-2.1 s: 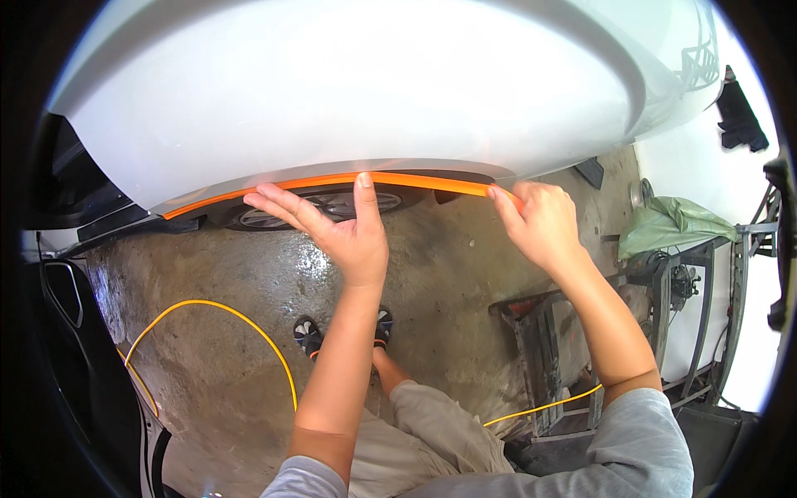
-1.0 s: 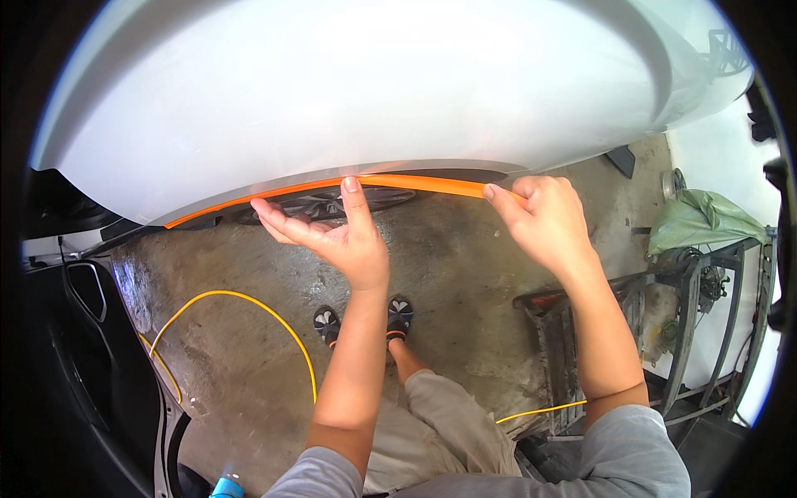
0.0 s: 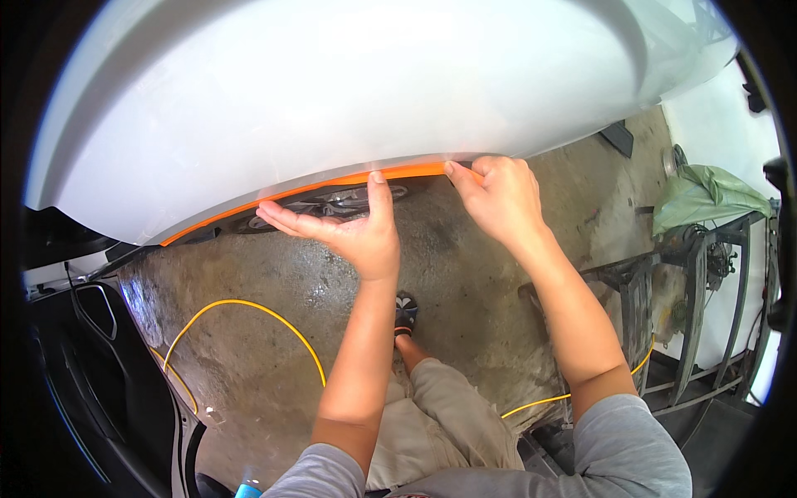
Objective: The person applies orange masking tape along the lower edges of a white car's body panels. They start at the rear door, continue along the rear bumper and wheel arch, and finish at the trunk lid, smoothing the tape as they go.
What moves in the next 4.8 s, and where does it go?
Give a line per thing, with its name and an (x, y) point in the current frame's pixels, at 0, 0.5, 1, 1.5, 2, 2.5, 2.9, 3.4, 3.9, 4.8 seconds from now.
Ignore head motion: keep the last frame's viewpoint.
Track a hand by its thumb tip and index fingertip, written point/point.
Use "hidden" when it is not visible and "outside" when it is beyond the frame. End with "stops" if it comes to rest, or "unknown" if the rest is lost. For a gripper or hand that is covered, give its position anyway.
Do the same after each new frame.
roll of orange masking tape: (474, 178) (484, 193) (496, 181) (480, 175) (477, 172) (475, 172) (496, 192) hidden hidden hidden
left hand: (376, 174)/(259, 203) (424, 167)/(288, 188) (414, 167)/(303, 188) (434, 166)/(340, 180) (449, 163)/(411, 158) (438, 141)/(405, 126) (440, 139)/(404, 122) (440, 133)/(410, 118) (438, 132)/(410, 118) (446, 133)/(413, 120)
right hand: (452, 168)/(475, 194) (463, 186)/(482, 205) (481, 174)/(499, 196) (463, 166)/(478, 185) (459, 165)/(471, 179) (475, 183)/(467, 162) (492, 191)/(491, 174) (485, 183)/(472, 159) (480, 174)/(465, 149) (479, 173)/(464, 148)

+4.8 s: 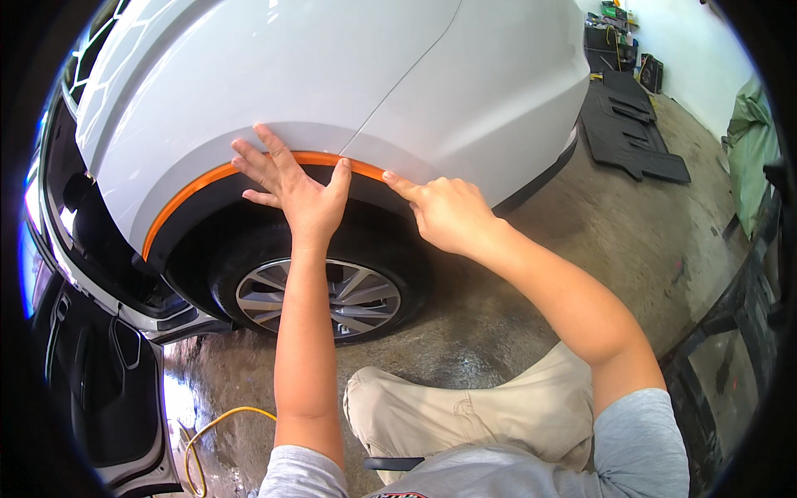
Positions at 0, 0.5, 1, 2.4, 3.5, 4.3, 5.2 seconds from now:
roll of orange masking tape: hidden hidden hidden (472, 245) (487, 284) (516, 296) (544, 207)
left hand: (349, 159)/(259, 126) (377, 170)/(285, 130) (369, 170)/(277, 132) (448, 224)/(409, 185) (460, 224)/(421, 187) (503, 308)/(504, 290) (473, 232)/(474, 236)
right hand: (424, 205)/(390, 177) (451, 236)/(434, 208) (468, 243)/(450, 212) (471, 257)/(463, 229) (490, 259)/(488, 259) (513, 305)/(504, 275) (554, 226)/(566, 223)

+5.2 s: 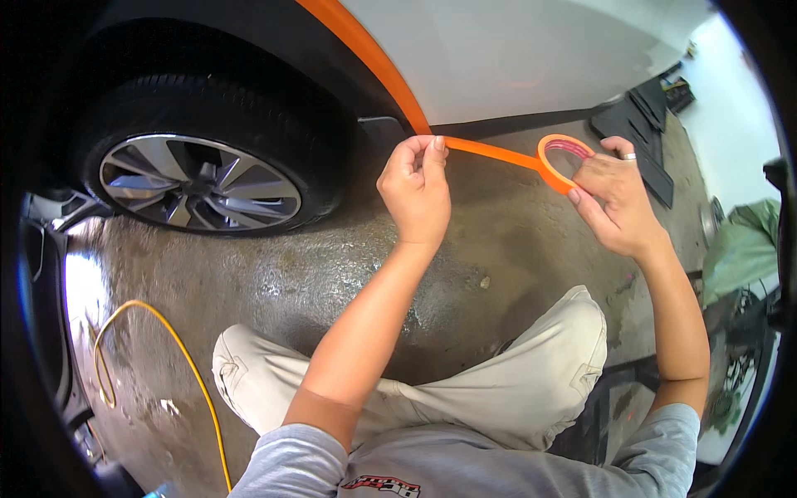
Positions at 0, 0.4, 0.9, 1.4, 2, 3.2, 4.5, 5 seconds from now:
roll of orange masking tape: (567, 163) (553, 136) (600, 141) (627, 111) (620, 101) (616, 94) (614, 93) (606, 88)
left hand: (439, 142)/(437, 147) (417, 127)/(411, 134) (400, 124)/(387, 141) (394, 117)/(375, 142) (397, 114)/(376, 139) (529, 130)/(564, 109) (528, 121)/(578, 110) (557, 117)/(602, 100)
right hand: (570, 197)/(586, 202) (555, 155)/(576, 162) (599, 165)/(614, 171) (625, 115)/(624, 115) (614, 100)/(617, 106) (613, 95)/(615, 105) (612, 96)/(614, 104) (613, 102)/(609, 99)

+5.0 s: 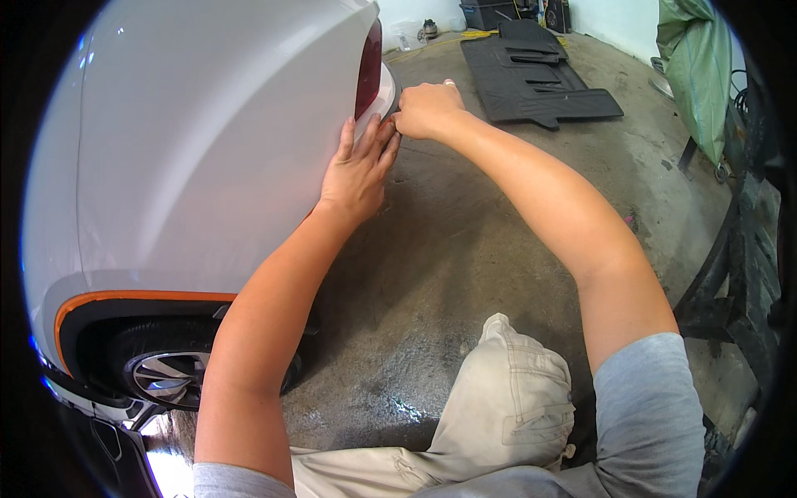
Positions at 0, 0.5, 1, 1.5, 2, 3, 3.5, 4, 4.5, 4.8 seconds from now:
roll of orange masking tape: (395, 116) (396, 118) (444, 114) (422, 118) (411, 117) (424, 126) (406, 128) (424, 147) (453, 178) (449, 135)
left hand: (379, 184)/(394, 132) (383, 191)/(390, 146) (349, 219)/(361, 177) (351, 216)/(370, 172) (348, 211)/(365, 172) (348, 211)/(360, 176) (348, 211)/(363, 168) (374, 221)/(376, 181) (422, 199)/(433, 201) (380, 169)/(388, 176)
right hand: (408, 120)/(413, 118) (404, 120)/(418, 121) (426, 126)/(442, 128) (416, 120)/(433, 126) (407, 118)/(422, 118) (419, 145)/(420, 138) (395, 130)/(419, 136) (482, 179)/(503, 181) (462, 181)/(488, 179) (440, 137)/(464, 141)

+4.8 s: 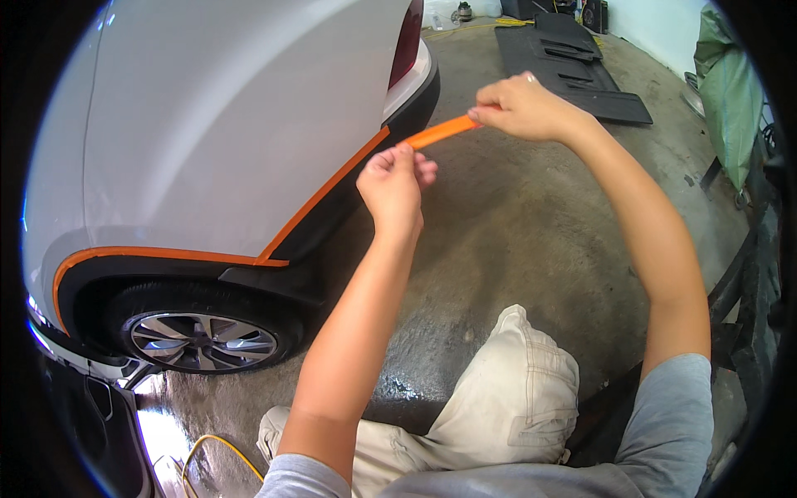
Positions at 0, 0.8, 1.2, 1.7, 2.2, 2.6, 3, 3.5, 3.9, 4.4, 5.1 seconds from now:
roll of orange masking tape: (479, 117) (459, 91) (454, 89) (443, 74) (433, 79) (431, 79) (433, 79) (460, 66) (444, 73) (441, 92) (440, 84)
left hand: (405, 144)/(412, 151) (381, 122)/(388, 127) (381, 122)/(394, 133) (371, 123)/(416, 158) (373, 123)/(419, 154) (374, 123)/(419, 153) (439, 147)/(423, 107) (416, 168)/(420, 119) (425, 192)/(428, 139) (425, 215)/(427, 163) (470, 190)/(439, 147)
right hand: (470, 118)/(494, 125) (448, 97)/(468, 101) (442, 96)/(465, 96) (436, 83)/(452, 74) (431, 86)/(447, 76) (430, 86)/(448, 75) (430, 86)/(450, 77) (466, 71)/(473, 68) (444, 74)/(458, 73) (442, 93)/(459, 92) (454, 93)/(458, 95)

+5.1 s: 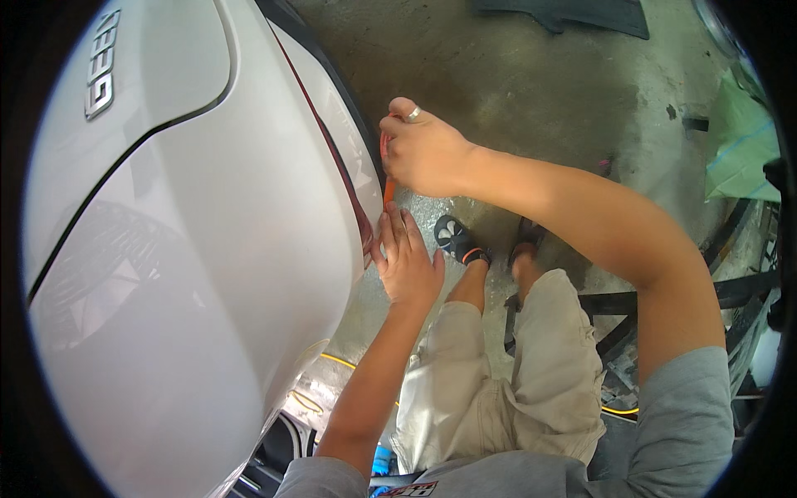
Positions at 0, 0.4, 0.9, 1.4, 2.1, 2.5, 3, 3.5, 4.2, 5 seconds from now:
roll of orange masking tape: (386, 149) (383, 170) (393, 177) (341, 62) (332, 89) (331, 93) (334, 109) (335, 112) (346, 118) (341, 89)
left hand: (438, 253)/(403, 213) (445, 236)/(402, 204) (454, 220)/(398, 197) (463, 218)/(402, 200) (454, 188)/(387, 163) (434, 138)/(364, 118) (434, 142)/(367, 122) (421, 138)/(359, 115) (449, 177)/(398, 162) (424, 125)/(375, 129)
right hand: (408, 175)/(412, 166) (392, 173)/(399, 168) (406, 174)/(419, 165) (365, 74)/(372, 68) (344, 79)/(347, 84) (349, 76)/(353, 80) (343, 89)/(347, 94) (339, 101)/(351, 93) (351, 113)/(358, 102) (343, 92)/(342, 79)

